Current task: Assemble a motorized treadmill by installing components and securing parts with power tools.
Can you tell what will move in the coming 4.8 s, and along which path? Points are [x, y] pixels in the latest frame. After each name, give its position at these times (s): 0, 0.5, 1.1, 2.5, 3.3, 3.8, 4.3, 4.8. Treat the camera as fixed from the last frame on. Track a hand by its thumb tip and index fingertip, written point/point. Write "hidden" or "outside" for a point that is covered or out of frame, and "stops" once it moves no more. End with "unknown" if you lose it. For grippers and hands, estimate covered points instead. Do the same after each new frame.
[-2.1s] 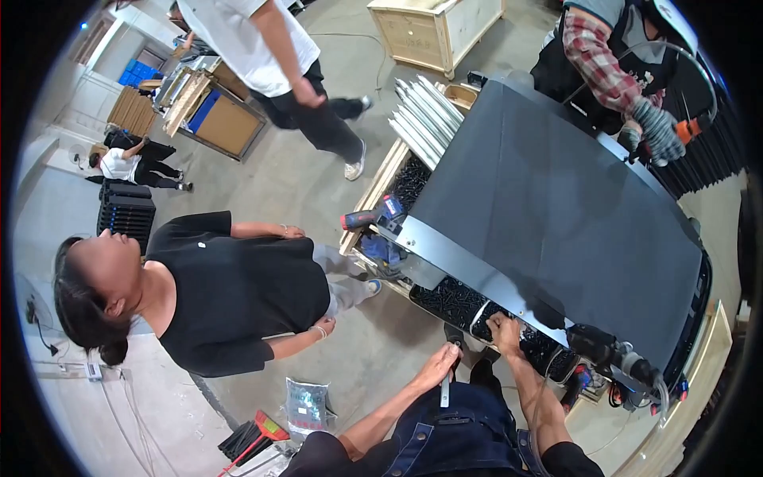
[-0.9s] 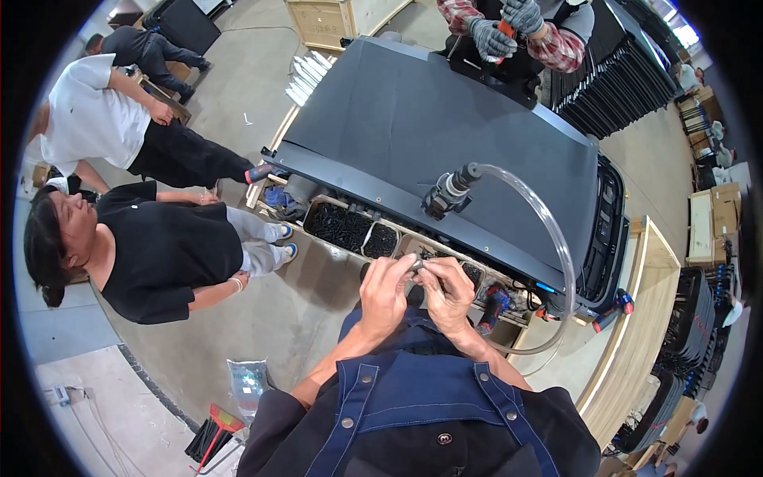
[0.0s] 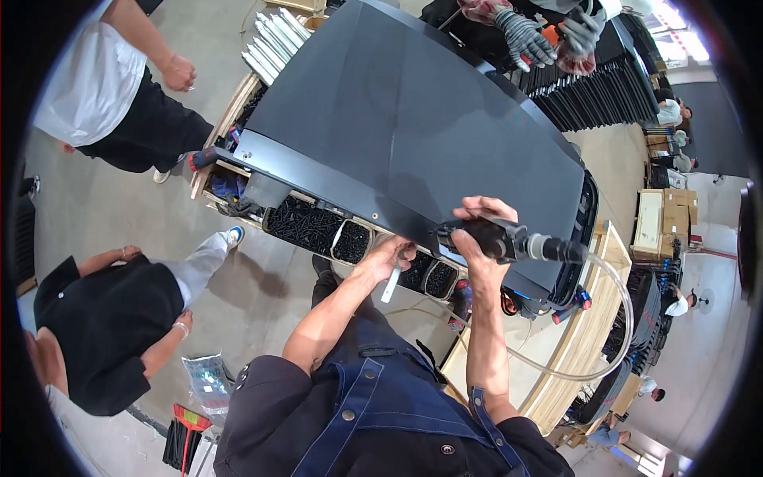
black pneumatic screwdriver: [491, 240] [488, 233] [490, 235] [478, 242] [529, 240] [516, 399] [524, 331] [524, 314]
flat metal wrench: [392, 280] [390, 268] [386, 262] hidden [305, 225] stops
left hand: [412, 236]/[410, 240] [423, 223]/[423, 231] [417, 223]/[418, 223] [400, 242]/[400, 247] [421, 253]/[422, 240] [403, 239]/[400, 229] [361, 221]/[367, 209] [359, 223]/[366, 224]
right hand: [451, 235]/[483, 201] [463, 242]/[490, 203] [462, 244]/[487, 211] [449, 227]/[478, 202] [560, 229]/[572, 219] [536, 388]/[529, 391] [518, 328]/[525, 328] [520, 316]/[522, 318]

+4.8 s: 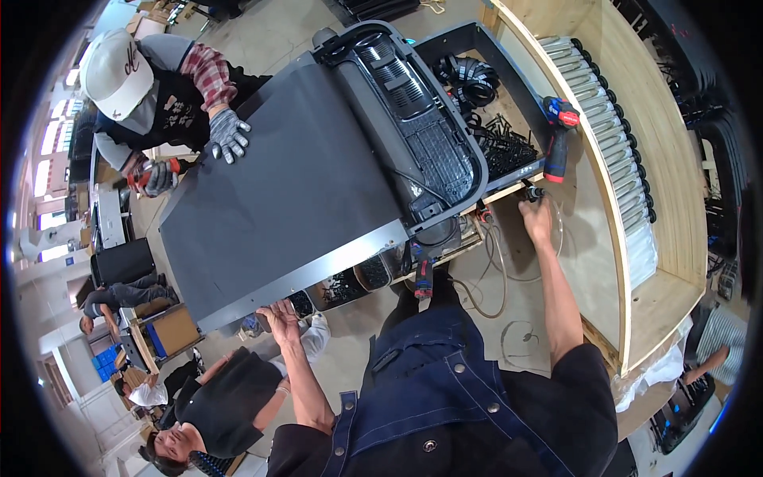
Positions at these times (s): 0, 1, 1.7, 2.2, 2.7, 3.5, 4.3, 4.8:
orange pneumatic screwdriver: [483, 216] hidden hidden hidden [497, 217] [525, 312] [436, 370] [356, 378]
treadmill deck assembly: [304, 185] [302, 176] [311, 168] [321, 175] stops
left hand: [256, 308]/[265, 301] [267, 297]/[276, 293] [282, 291]/[292, 281] [355, 350]/[356, 355] [343, 345]/[347, 344] [350, 281]/[343, 277] [349, 279]/[351, 271] [334, 278]/[348, 276]
right hand: [522, 203]/[535, 198] [419, 231]/[419, 217] [424, 237]/[423, 220] [448, 275]/[453, 266] [492, 214]/[495, 203] [586, 310]/[570, 278] [521, 337]/[510, 328] [421, 345]/[450, 310]

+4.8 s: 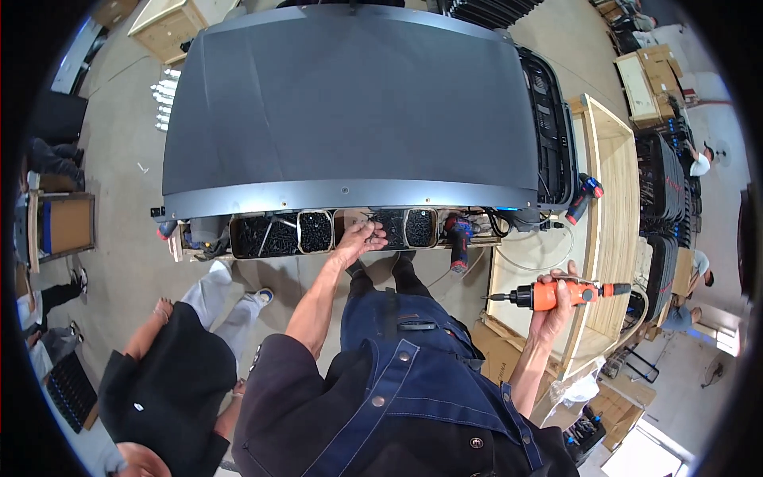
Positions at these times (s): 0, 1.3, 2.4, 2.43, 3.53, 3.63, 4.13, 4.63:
orange pneumatic screwdriver: [558, 295] [594, 252] [585, 199] [586, 200] [589, 226] [582, 233] [584, 208] [582, 233]
handful of small black screws: [374, 233] [509, 235] hidden hidden hidden hidden [468, 239] [487, 233]
left hand: [371, 222]/[380, 226] [510, 216]/[515, 222] [477, 247]/[490, 243] [468, 243]/[480, 239] [391, 238]/[393, 244] [401, 240]/[403, 245] [469, 236]/[467, 231] [480, 231]/[484, 230]
right hand: [561, 283]/[571, 264] [586, 244]/[605, 233] [559, 194]/[573, 180] [557, 195]/[573, 180] [567, 210]/[587, 202] [560, 216]/[582, 207] [561, 199]/[576, 185] [585, 227]/[587, 206]

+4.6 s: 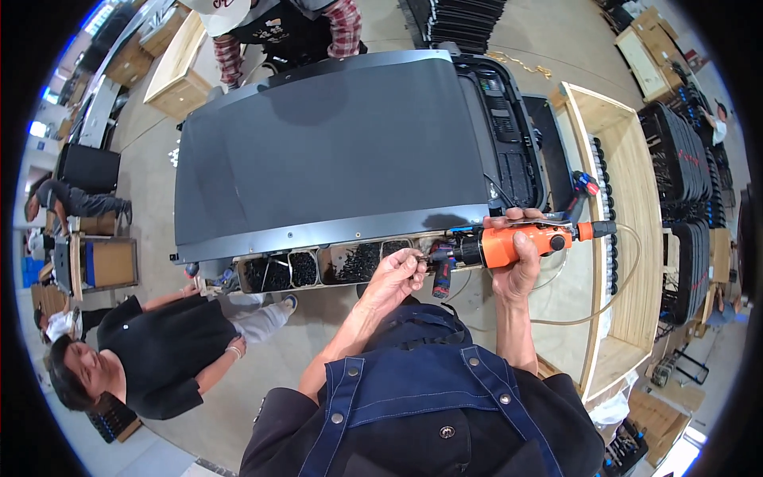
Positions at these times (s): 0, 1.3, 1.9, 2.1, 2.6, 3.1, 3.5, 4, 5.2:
orange pneumatic screwdriver: [519, 243] [357, 220] [355, 238] [354, 242] [353, 232] [300, 247] [220, 251] [216, 245] [186, 263]
handful of small black screws: [421, 258] [371, 281] [340, 273] [326, 274] [309, 275] [282, 275] [272, 256] [270, 279] [224, 274]
left hand: [410, 257]/[419, 255] [363, 267]/[378, 267] [331, 271]/[347, 268] [318, 273]/[330, 270] [302, 279]/[311, 271] [278, 273]/[284, 271] [265, 245]/[272, 254] [262, 281]/[276, 278] [215, 276]/[223, 267]
right hand: [518, 236]/[526, 210] [341, 225]/[345, 202] [343, 238]/[363, 206] [354, 238]/[369, 205] [350, 224]/[358, 197] [295, 241]/[308, 211] [219, 255]/[213, 233] [220, 251]/[211, 235] [187, 266]/[190, 234]

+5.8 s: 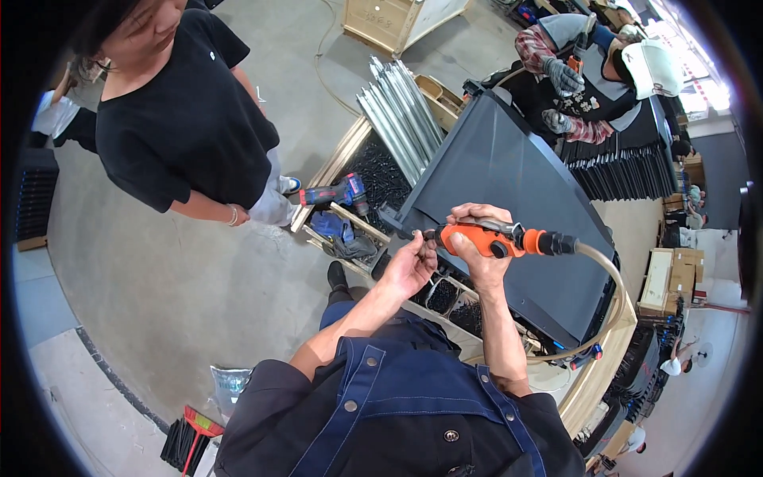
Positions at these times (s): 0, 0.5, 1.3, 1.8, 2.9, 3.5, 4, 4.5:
orange pneumatic screwdriver: [483, 240] [461, 222] [520, 283] [523, 405] [527, 348] [527, 348] [527, 348] hidden
metal roller with black pulley: hidden hidden hidden hidden hidden [543, 418] [518, 413] [551, 422]
handful of small black screws: [424, 248] [431, 278] hidden hidden hidden hidden hidden hidden
left hand: [414, 229]/[428, 234] [430, 263]/[437, 278] [418, 297]/[426, 299] [455, 306]/[452, 309] [423, 333]/[420, 328] [458, 372]/[450, 365] [471, 381]/[459, 378] [518, 397]/[510, 394]
right hand: [453, 235]/[476, 211] [426, 222]/[446, 198] [498, 277]/[525, 254] [534, 398]/[532, 401] [519, 367]/[520, 364] [539, 421]/[537, 421] [517, 400]/[507, 407] [542, 417]/[539, 419]

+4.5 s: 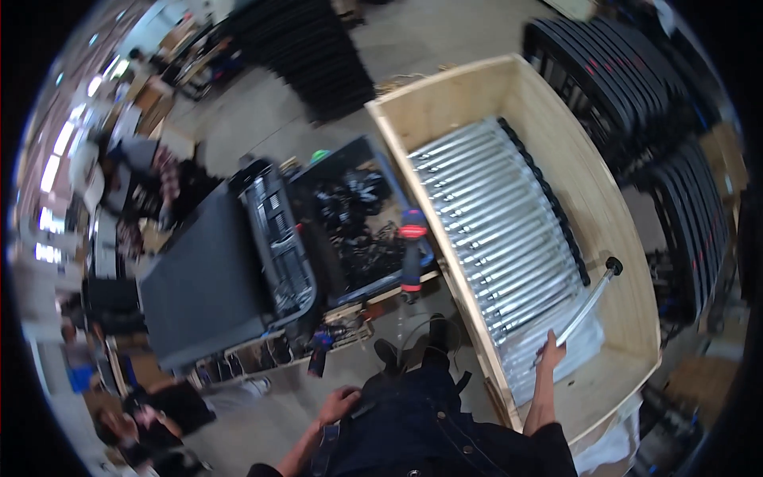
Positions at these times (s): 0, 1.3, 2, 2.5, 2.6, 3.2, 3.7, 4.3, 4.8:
metal roller with black pulley: [579, 317] [250, 324] [290, 330] [280, 352] [280, 355] [253, 366] [224, 190] [205, 214] [258, 329]
black rubber drive belt: hidden [370, 241] [276, 311] [275, 346] [275, 349] [260, 307] [280, 143] [223, 172] hidden
left hand: [358, 393]/[359, 391] [251, 330]/[265, 321] [284, 336]/[282, 312] [278, 356]/[275, 331] [269, 363]/[271, 336] [251, 311]/[255, 294] [218, 207]/[217, 206] [205, 211]/[196, 208] [267, 340]/[266, 337]
right hand: [550, 330]/[552, 333] [370, 248]/[372, 243] [276, 306]/[280, 305] [280, 360]/[284, 350] [285, 361]/[293, 348] [265, 328]/[246, 290] [261, 137]/[277, 144] [204, 171]/[226, 173] [192, 201]/[210, 198]

